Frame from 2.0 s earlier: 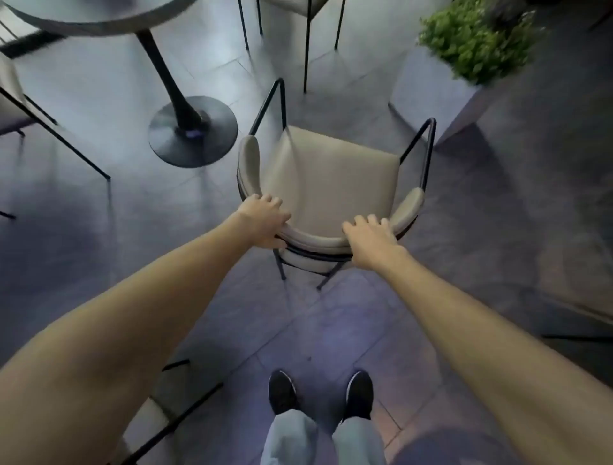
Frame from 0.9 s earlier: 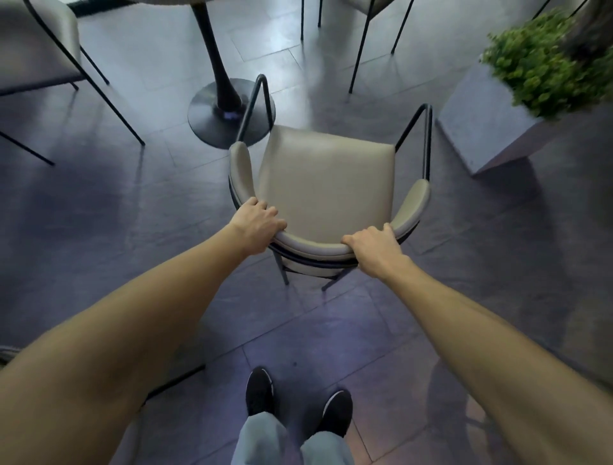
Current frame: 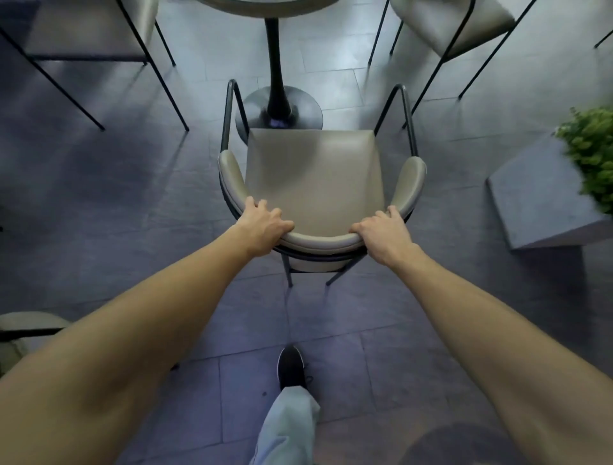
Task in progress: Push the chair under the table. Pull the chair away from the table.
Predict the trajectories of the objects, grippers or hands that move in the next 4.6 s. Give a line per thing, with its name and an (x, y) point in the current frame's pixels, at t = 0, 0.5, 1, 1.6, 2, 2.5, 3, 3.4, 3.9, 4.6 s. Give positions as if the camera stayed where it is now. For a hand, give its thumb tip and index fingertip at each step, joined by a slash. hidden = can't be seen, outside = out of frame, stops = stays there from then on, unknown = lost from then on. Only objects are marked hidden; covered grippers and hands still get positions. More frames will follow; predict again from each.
beige armchair with black metal frame: (316, 190) (311, 166) (306, 143) (297, 119) (296, 118) (315, 127) stops
left hand: (275, 232)/(284, 223) (284, 198)/(294, 189) (285, 167)/(296, 158) (274, 134)/(282, 125) (274, 135)/(280, 123) (344, 68)/(334, 56) outside outside outside outside
right hand: (369, 229)/(354, 231) (374, 183)/(361, 189) (372, 152)/(358, 157) (356, 121)/(344, 125) (355, 119)/(344, 119) (404, 44)/(390, 41) outside outside outside outside

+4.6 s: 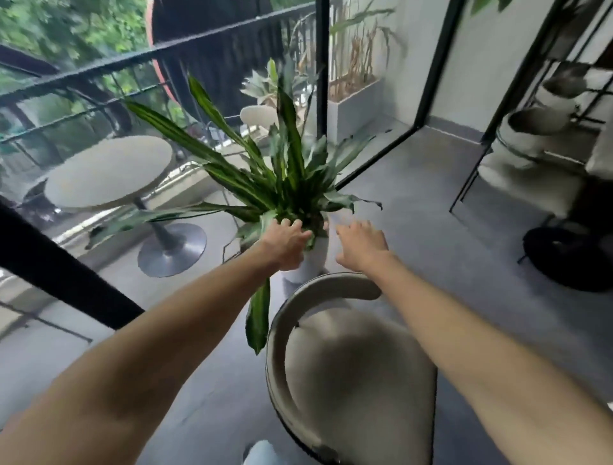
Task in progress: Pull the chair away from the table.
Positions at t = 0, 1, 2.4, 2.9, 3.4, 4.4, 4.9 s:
beige armchair with black metal frame: (350, 374) (350, 374) (355, 391) (359, 444) (364, 454) (309, 438) (270, 423)
left hand: (304, 252)/(307, 235) (283, 310)/(306, 318) (293, 309)/(302, 324) (316, 336)/(321, 352) (324, 346)/(332, 362) (321, 325)/(326, 344) (313, 329)/(311, 346)
right hand: (337, 252)/(340, 231) (283, 369)/(307, 368) (269, 370)/(274, 376) (271, 392)/(279, 402) (280, 391)/(286, 409) (262, 342)/(260, 353) (254, 321)/(249, 333)

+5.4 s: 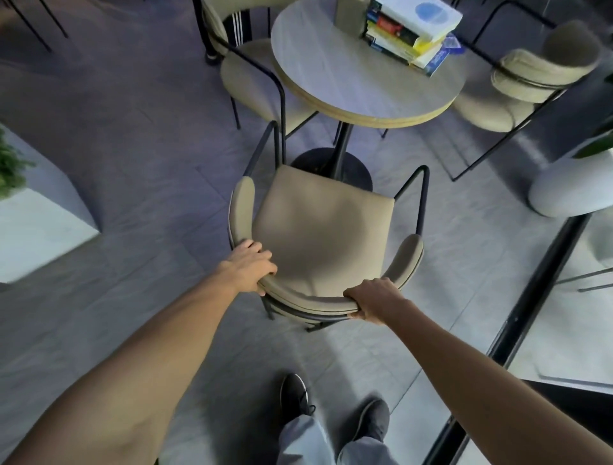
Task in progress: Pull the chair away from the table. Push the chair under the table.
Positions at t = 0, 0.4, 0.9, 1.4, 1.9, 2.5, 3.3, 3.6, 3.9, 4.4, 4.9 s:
beige armchair with black metal frame: (322, 240) (324, 232) (331, 229) (337, 230) (340, 233) stops
left hand: (267, 293)/(273, 273) (271, 275)/(279, 256) (286, 269)/(291, 251) (304, 271)/(305, 254) (319, 280)/(313, 264) (329, 288)/(322, 271) (331, 290)/(326, 272) (331, 290)/(330, 271) (370, 263)/(352, 242) (548, 94)/(525, 95) outside
right hand: (348, 311)/(352, 299) (350, 293)/(353, 283) (363, 287)/(366, 278) (381, 286)/(381, 275) (398, 288)/(394, 278) (406, 292)/(403, 281) (414, 286)/(410, 285) (416, 286)/(412, 285) (420, 279)/(412, 256) outside/(599, 107) outside

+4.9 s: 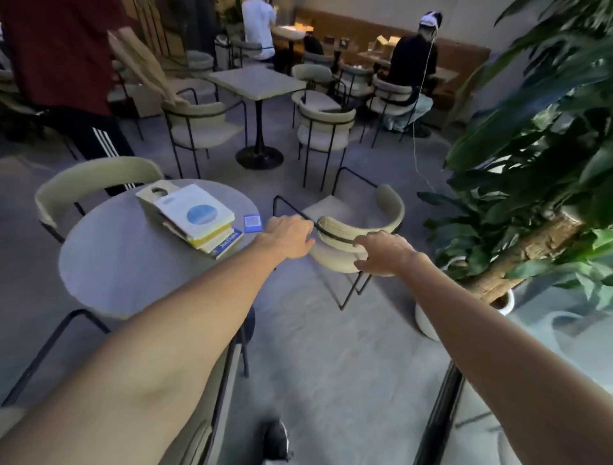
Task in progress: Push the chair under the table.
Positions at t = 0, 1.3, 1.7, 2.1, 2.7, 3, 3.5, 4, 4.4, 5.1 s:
beige armchair with black metal frame: (345, 228) (347, 217) (345, 212) (327, 209) (306, 190) (303, 183) (309, 177) (316, 174) (330, 178) (348, 190)
left hand: (313, 237)/(307, 233) (359, 235)/(349, 228) (357, 230)/(344, 223) (348, 224)/(335, 220) (335, 198)/(325, 199) (333, 191)/(324, 191) (342, 180)/(331, 183) (342, 180)/(336, 182) (355, 179)/(351, 183) (370, 197)/(366, 201)
right hand: (356, 262)/(353, 243) (382, 237)/(371, 238) (377, 230)/(367, 231) (364, 218)/(356, 222) (346, 191)/(337, 196) (341, 182)/(333, 187) (343, 170)/(335, 175) (340, 168)/(336, 174) (344, 170)/(343, 176) (358, 184)/(358, 190)

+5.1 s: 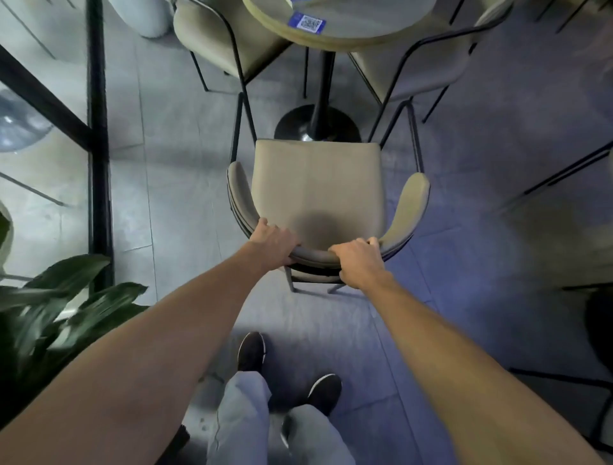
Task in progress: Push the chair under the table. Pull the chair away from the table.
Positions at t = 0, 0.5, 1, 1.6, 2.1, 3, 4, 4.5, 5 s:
beige armchair with black metal frame: (321, 201) (297, 169) (295, 148) (295, 151) (294, 150) (317, 155) stops
left hand: (294, 255)/(292, 245) (259, 204)/(258, 191) (250, 175)/(253, 160) (250, 177)/(252, 162) (252, 179)/(254, 165) outside outside outside outside
right hand: (346, 264)/(334, 257) (308, 214)/(298, 211) (298, 187)/(289, 184) (298, 186)/(289, 185) (303, 186)/(290, 182) (447, 1)/outside outside outside outside

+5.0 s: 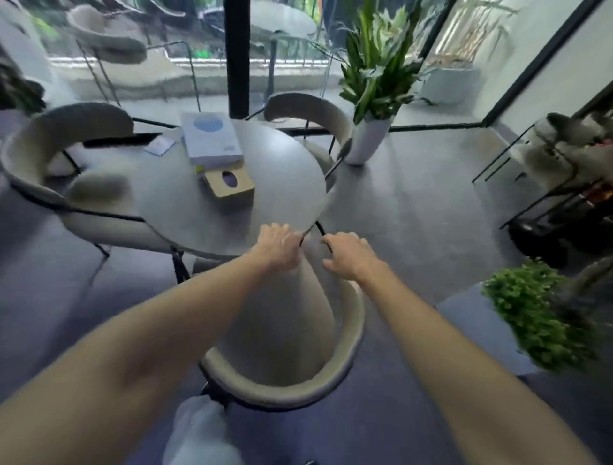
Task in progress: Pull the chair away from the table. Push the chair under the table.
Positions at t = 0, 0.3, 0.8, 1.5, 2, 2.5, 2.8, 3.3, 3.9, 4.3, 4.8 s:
beige armchair with black metal frame: (283, 331) (283, 331) (283, 331) (281, 322) (288, 324) (291, 316) (291, 317) (293, 318) (305, 322) (305, 322) hidden
left hand: (297, 249)/(294, 242) (293, 316)/(284, 301) (295, 405)/(283, 376) (297, 402)/(290, 384) (307, 404)/(302, 387) (315, 387)/(306, 372) (316, 387)/(308, 376) (338, 387)/(322, 375) (399, 284)/(380, 265) (430, 200)/(412, 190) (400, 128)/(386, 121)
right hand: (324, 260)/(324, 242) (328, 310)/(319, 288) (337, 372)/(323, 353) (350, 371)/(339, 365) (359, 369)/(348, 362) (364, 351)/(354, 348) (363, 350)/(354, 347) (363, 364)/(353, 353) (417, 296)/(407, 260) (454, 203)/(442, 178) (425, 118)/(413, 108)

